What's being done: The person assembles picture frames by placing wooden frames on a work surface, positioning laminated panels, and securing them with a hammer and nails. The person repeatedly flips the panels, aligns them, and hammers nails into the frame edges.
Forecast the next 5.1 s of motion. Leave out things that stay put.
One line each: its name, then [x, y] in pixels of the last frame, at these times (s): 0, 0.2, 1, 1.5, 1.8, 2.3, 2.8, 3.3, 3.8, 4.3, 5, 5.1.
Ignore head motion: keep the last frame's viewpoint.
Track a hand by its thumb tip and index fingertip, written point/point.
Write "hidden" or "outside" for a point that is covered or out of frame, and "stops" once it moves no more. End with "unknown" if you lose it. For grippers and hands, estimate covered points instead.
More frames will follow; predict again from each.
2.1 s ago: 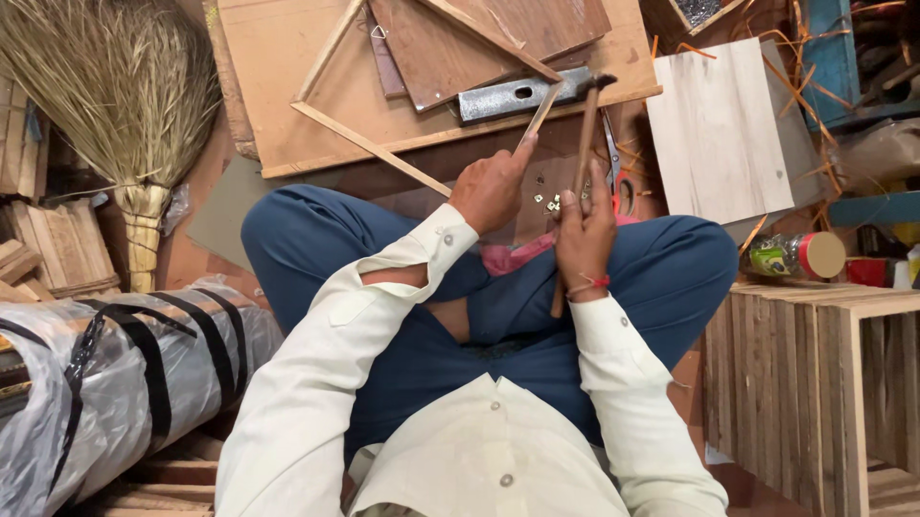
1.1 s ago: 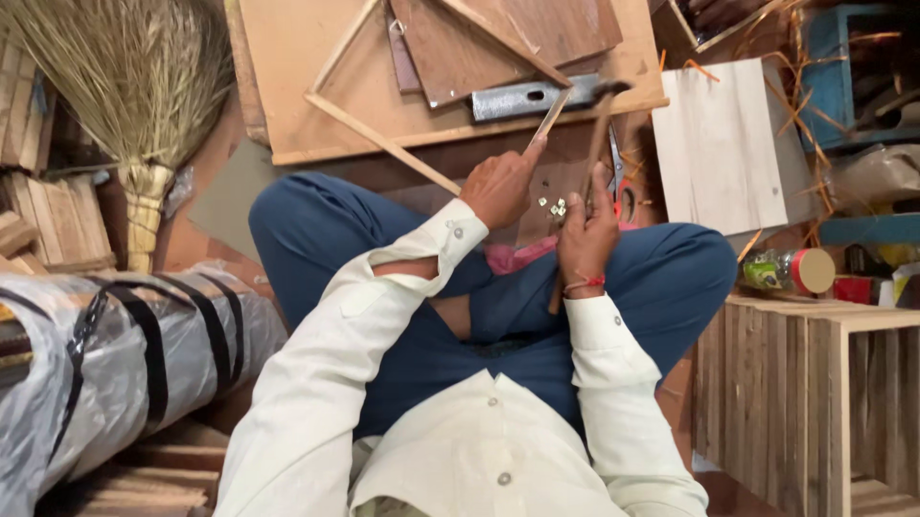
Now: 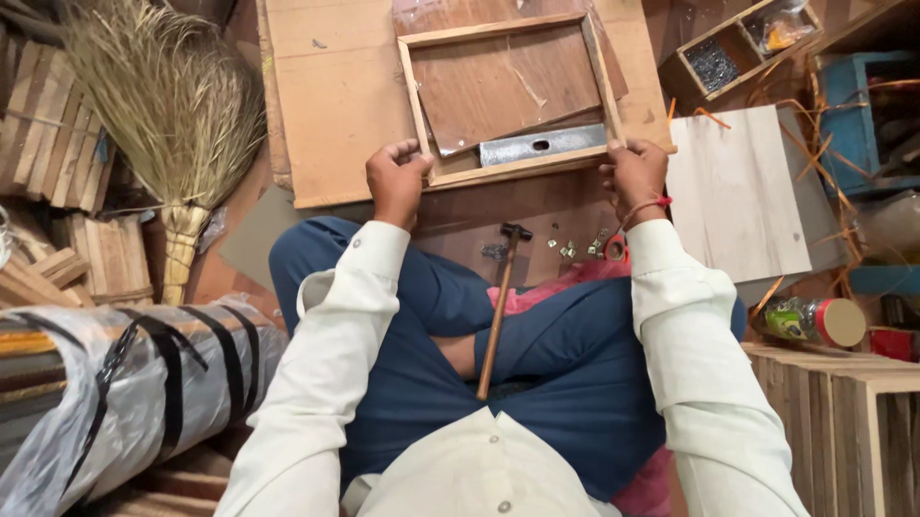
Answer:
rectangular wooden frame: [510, 99] [515, 81] [502, 72] [499, 79] [488, 82] [499, 86] [499, 88] [497, 93] [497, 93] [497, 93] hidden hidden
white laminated panel: [733, 195] [733, 195] [733, 195] [733, 195] [733, 195] [725, 193] [820, 189] [772, 87] [537, 51] [491, 79] stops
left hand: [426, 151]/[413, 141] [436, 141]/[423, 125] [431, 136]/[401, 115] [440, 152]/[422, 116] [443, 161]/[450, 152] [431, 155]/[424, 137] [434, 152]/[431, 139] [528, 175]/[516, 120] [429, 133]/[421, 105] [404, 154]/[392, 129] [401, 162]/[395, 142] [398, 163]/[395, 143]
right hand: [609, 141]/[610, 146] [622, 116]/[626, 112] [599, 117]/[609, 105] [587, 121]/[610, 106] [714, 179]/[725, 165] [707, 263]/[689, 275] [821, 286]/[821, 269] [788, 246]/[799, 231] [640, 138]/[644, 105] [594, 139]/[606, 112] [586, 146]/[593, 134] [586, 146]/[593, 132]

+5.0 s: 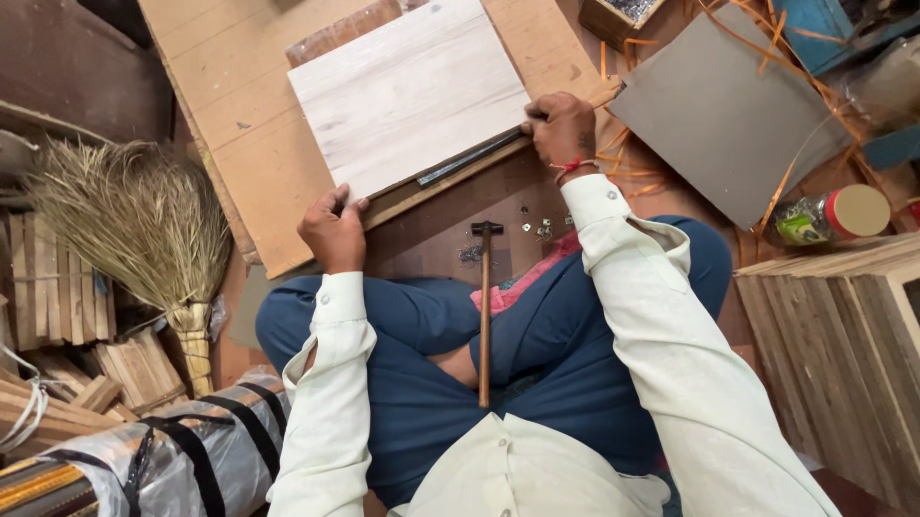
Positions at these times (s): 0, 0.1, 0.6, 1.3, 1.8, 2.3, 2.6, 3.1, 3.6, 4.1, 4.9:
wooden-handled hammer: [484, 304] [484, 304] [484, 304] [484, 304] [484, 304] [484, 304] [484, 304] [484, 304] [502, 293] [530, 183] [535, 154]
left hand: [355, 202]/[343, 186] [353, 203]/[343, 187] [342, 196]/[326, 179] [473, 251]/[475, 251] [475, 245]/[472, 245] [481, 229]/[482, 222] [472, 182]/[485, 178] [505, 107]/[511, 105] [502, 113]/[507, 114] [506, 115]/[514, 115] [499, 114]/[502, 110]
right hand: [527, 122]/[529, 108] [526, 122]/[528, 106] [523, 121]/[521, 115] [528, 117]/[529, 111] [519, 113]/[518, 105] [525, 109]/[522, 100] [525, 109]/[520, 101] [534, 116]/[534, 109] [490, 270]/[496, 261] [547, 230]/[555, 204] [558, 222]/[570, 179]

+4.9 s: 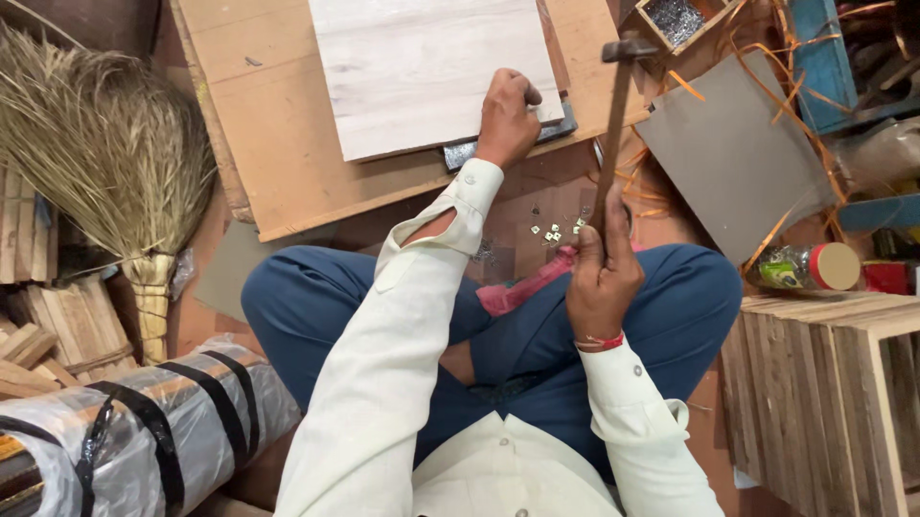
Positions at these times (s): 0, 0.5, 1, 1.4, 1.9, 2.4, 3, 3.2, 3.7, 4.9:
wooden-handled hammer: [608, 165] [563, 183] [567, 191] [565, 187] [563, 189] [555, 183] stops
white laminated panel: [434, 63] [435, 64] [436, 61] [438, 59] [437, 60] [460, 62] stops
left hand: [528, 110]/[533, 107] [524, 109]/[531, 107] [532, 108]/[534, 104] [522, 117]/[524, 118] [382, 142]/[372, 127] [397, 149]/[394, 138] [481, 210]/[485, 203] [488, 223]/[492, 220] [488, 224]/[489, 224] [491, 213]/[499, 206]
right hand: [584, 232]/[608, 192] [569, 232]/[584, 190] [569, 235]/[583, 197] [559, 218]/[573, 181] [555, 217]/[569, 178] [550, 217]/[562, 178] stops

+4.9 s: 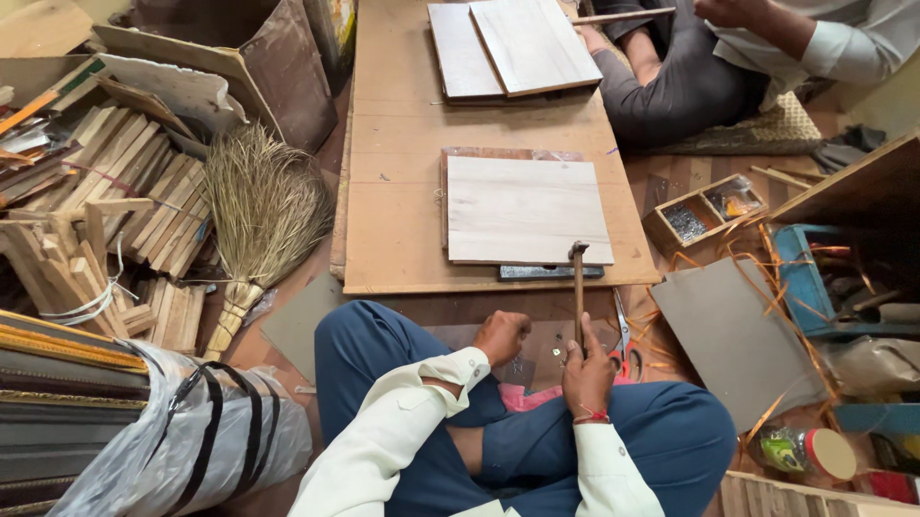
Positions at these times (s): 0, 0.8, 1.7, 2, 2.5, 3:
wooden-handled hammer: [579, 309] [578, 309] [562, 316] [566, 316] [578, 305] [561, 314]
left hand: [520, 331]/[528, 328] [527, 252]/[534, 255] [533, 258]/[535, 259] [531, 257]/[535, 259] [519, 254]/[525, 255] [522, 255]/[526, 255]
right hand: [571, 343]/[586, 313] [571, 349]/[586, 318] [566, 363]/[575, 339] stops

